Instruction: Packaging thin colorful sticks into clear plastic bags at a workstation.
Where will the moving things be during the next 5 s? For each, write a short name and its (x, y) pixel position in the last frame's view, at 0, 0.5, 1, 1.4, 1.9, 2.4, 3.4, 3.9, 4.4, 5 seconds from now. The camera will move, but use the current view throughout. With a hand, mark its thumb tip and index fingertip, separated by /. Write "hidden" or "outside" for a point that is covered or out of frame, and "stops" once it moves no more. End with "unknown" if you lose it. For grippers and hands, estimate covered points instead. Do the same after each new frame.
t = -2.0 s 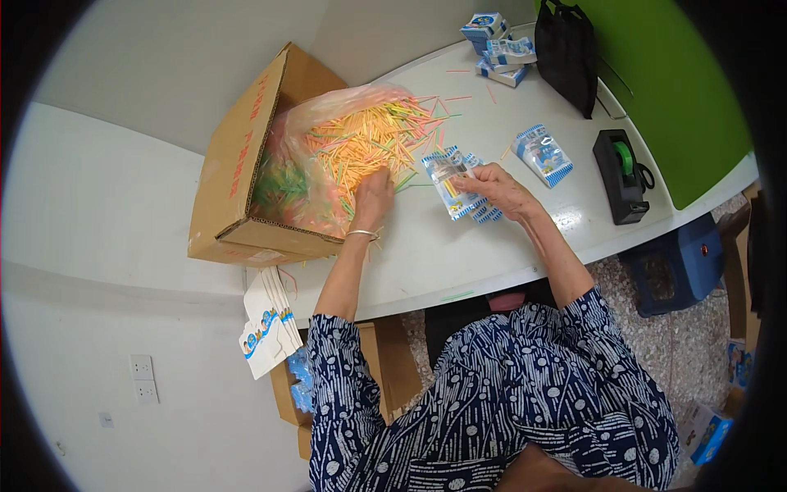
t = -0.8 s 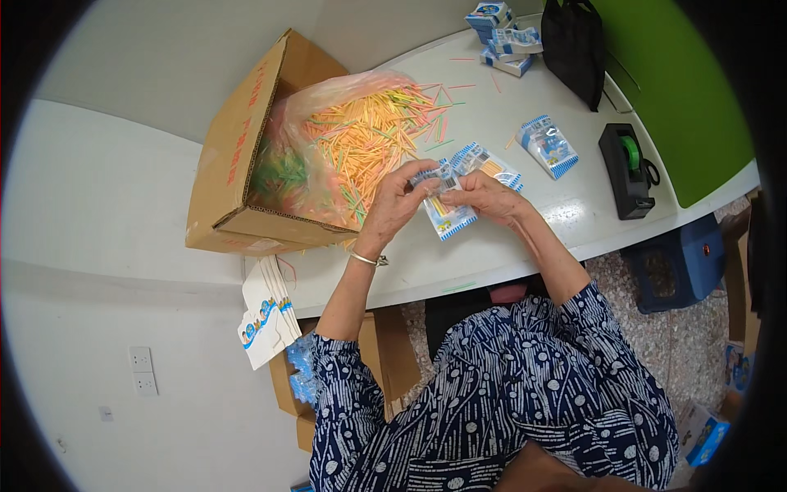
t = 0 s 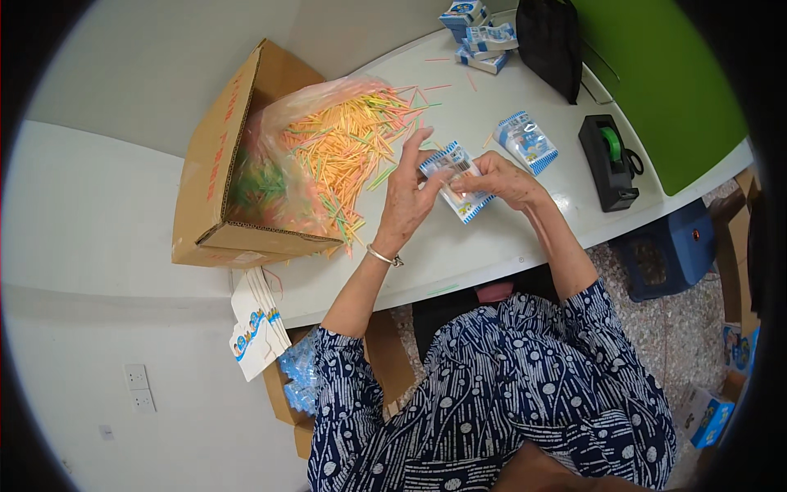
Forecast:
blue-edged clear plastic bag: (526, 141) (526, 141) (516, 138) (512, 124) (449, 178) (429, 198) (428, 164) (386, 164) (389, 163) (380, 178)
bunch of thin colorful sticks: hidden hidden hidden hidden hidden hidden (335, 153) (364, 178) (369, 179) (336, 170)
left hand: (448, 172)/(443, 147) (453, 164)/(449, 141) (442, 165)/(432, 148) (451, 155)/(436, 135) (436, 177)/(435, 175) (371, 171)/(365, 160) (342, 154)/(338, 156) (343, 162)/(356, 157) (365, 167)/(365, 163) (337, 164)/(342, 168)
right hand: (454, 188)/(457, 190) (460, 182)/(464, 188) (527, 140)/(540, 128) (523, 125)/(528, 116) (462, 179)/(466, 180) (444, 196)/(456, 201) (438, 167)/(439, 178) (388, 161)/(379, 161) (390, 160)/(381, 162) (389, 175)/(391, 181)

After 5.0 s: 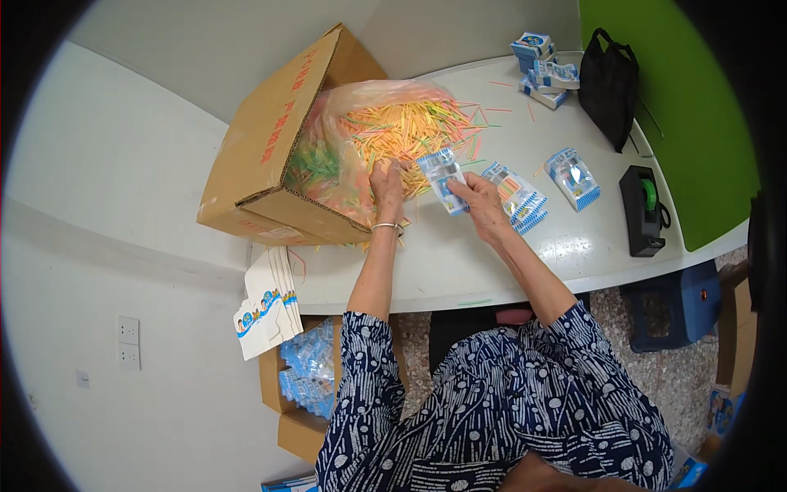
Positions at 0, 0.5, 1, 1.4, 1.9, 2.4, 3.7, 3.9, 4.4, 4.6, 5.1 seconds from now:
blue-edged clear plastic bag: (445, 181) (449, 205) (452, 208) (452, 213) (456, 217) (455, 218) (501, 203) (497, 213) (497, 219) (499, 222) (508, 195)
bunch of thin colorful sticks: (391, 166) (404, 168) (417, 181) (414, 188) (423, 194) (457, 219) (500, 205) (497, 214) (495, 219) (497, 222) (506, 197)
left hand: (394, 161)/(397, 165) (386, 148)/(398, 151) (403, 159)/(419, 162) (398, 169)/(412, 172) (419, 182)/(431, 187) (447, 197)/(442, 178) (450, 182)/(453, 175) (450, 157)/(443, 134) (482, 191)/(485, 180) (496, 200)/(498, 191) (501, 177)/(491, 159)
right hand: (449, 181)/(449, 187) (455, 207)/(455, 216) (459, 212)/(459, 221) (461, 217)/(458, 226) (464, 219)/(459, 227) (465, 215)/(456, 213) (499, 209)/(496, 210) (494, 218)/(494, 222) (493, 221)/(493, 224) (500, 223)/(497, 224) (573, 179)/(585, 169)

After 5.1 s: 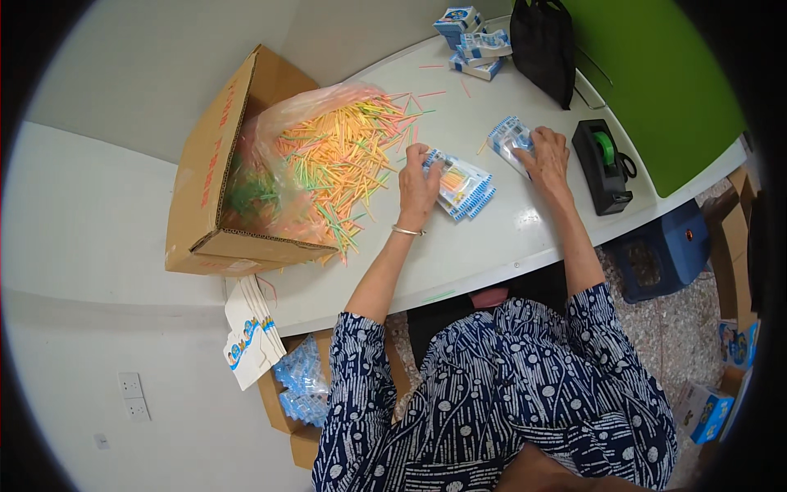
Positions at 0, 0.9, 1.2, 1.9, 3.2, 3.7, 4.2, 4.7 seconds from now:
blue-edged clear plastic bag: (513, 144) (436, 198) (429, 219) (417, 252) (418, 252) (401, 196) (386, 156) (386, 156)
bunch of thin colorful sticks: hidden hidden hidden hidden hidden (321, 154) (364, 181) (363, 176)
left hand: (441, 163)/(427, 147) (432, 193)/(430, 189) (419, 213)/(420, 207) (382, 186)/(358, 164) (355, 158)/(353, 155) (327, 147)/(326, 150) (360, 167)/(356, 163) (367, 164)/(371, 161)
right hand: (520, 147)/(531, 133) (455, 203)/(455, 179) (441, 221)/(449, 218) (429, 244)/(439, 245) (428, 245)/(438, 246) (411, 202)/(414, 214) (385, 160)/(374, 160) (384, 158)/(377, 158)

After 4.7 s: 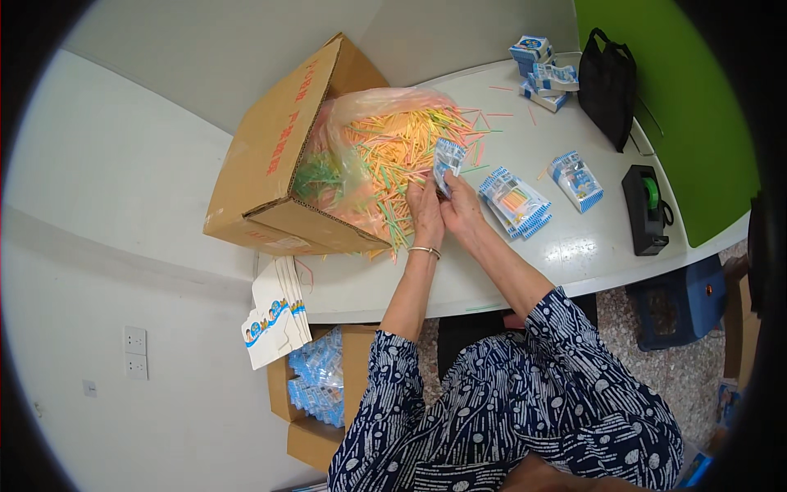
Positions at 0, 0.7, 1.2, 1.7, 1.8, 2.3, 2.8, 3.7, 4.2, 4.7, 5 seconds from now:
blue-edged clear plastic bag: (448, 166) (435, 211) (446, 226) (453, 235) (454, 237) (455, 242) (451, 244) (457, 244) (472, 253) (472, 247) (473, 243)
bunch of thin colorful sticks: (423, 181) (394, 174) (418, 196) (427, 209) (431, 211) (439, 222) (455, 249) (460, 247) (477, 258) (476, 251) (477, 248)
left hand: (429, 171)/(432, 168) (377, 154)/(392, 160) (400, 170)/(428, 181) (423, 189)/(443, 202) (427, 193)/(443, 203) (434, 201)/(442, 204) (428, 194)/(441, 180) (439, 208)/(441, 198) (438, 191)/(445, 181) (428, 175)/(429, 164) (423, 183)/(412, 166)
right hand: (445, 168)/(438, 167) (447, 207)/(444, 215) (458, 228)/(452, 238) (462, 234)/(456, 244) (463, 235)/(458, 245) (464, 239)/(469, 251) (463, 241)/(472, 252) (469, 241)/(462, 250) (487, 250)/(477, 257) (488, 244)/(477, 250) (488, 242)/(476, 243)

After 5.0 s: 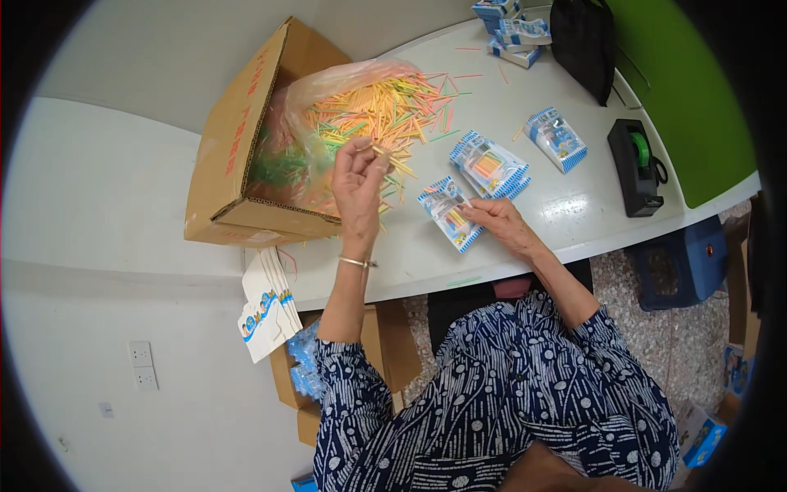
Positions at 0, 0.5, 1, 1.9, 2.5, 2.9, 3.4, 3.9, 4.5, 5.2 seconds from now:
blue-edged clear plastic bag: (450, 214) (454, 219) (446, 209) (445, 211) (474, 190) (468, 201) (460, 214) (470, 206) (480, 169) (494, 164)
bunch of thin colorful sticks: (455, 219) (457, 222) (451, 212) (449, 217) (478, 194) (471, 202) (462, 217) (473, 208) (482, 175) (498, 171)
left hand: (387, 157)/(374, 141) (426, 192)/(430, 183) (443, 202)/(429, 173) (439, 220)/(427, 171) (411, 198)/(406, 184) (406, 183)/(405, 174) (437, 189)/(424, 162) (458, 184)/(455, 181) (465, 173)/(449, 166) (495, 171)/(486, 162)
right hand: (466, 212)/(454, 214) (466, 213)/(452, 214) (459, 210)/(450, 211) (450, 225)/(449, 227) (479, 198)/(479, 206) (472, 207)/(481, 222) (466, 221)/(468, 229) (477, 210)/(476, 210) (488, 166)/(500, 146) (508, 167)/(508, 142)

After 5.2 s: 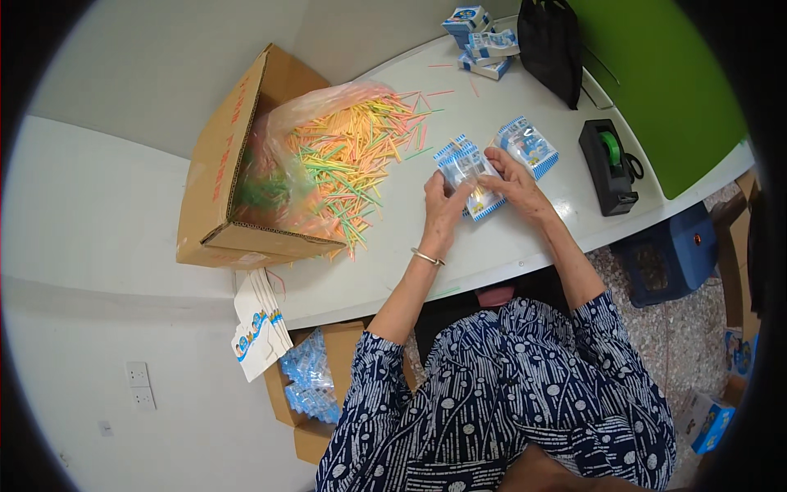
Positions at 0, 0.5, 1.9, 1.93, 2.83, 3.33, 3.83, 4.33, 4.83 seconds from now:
blue-edged clear plastic bag: (470, 177) (472, 181) (485, 186) (481, 188) (320, 387) hidden hidden hidden hidden
stack of filled blue-edged bags: (471, 182) (472, 186) (478, 193) (474, 195) (318, 388) (304, 396) hidden hidden hidden
blue-edged clear plastic bag: (528, 146) (528, 146) (528, 146) (528, 146) (528, 146) (528, 146) (525, 145) (467, 200) (448, 205)
left hand: (470, 183)/(462, 176) (480, 201)/(452, 167) (474, 213)/(462, 184) (474, 215)/(461, 188) (338, 383)/(322, 387) (323, 401)/(296, 403) (382, 323)/(369, 319) (452, 186)/(449, 181) (433, 184)/(433, 185)
right hand: (482, 179)/(482, 154) (481, 192)/(484, 153) (481, 211)/(473, 176) (478, 213)/(470, 177) (504, 188)/(497, 151) (544, 142)/(557, 121) (537, 140)/(542, 133) (474, 195)/(474, 171) (457, 198)/(459, 199)

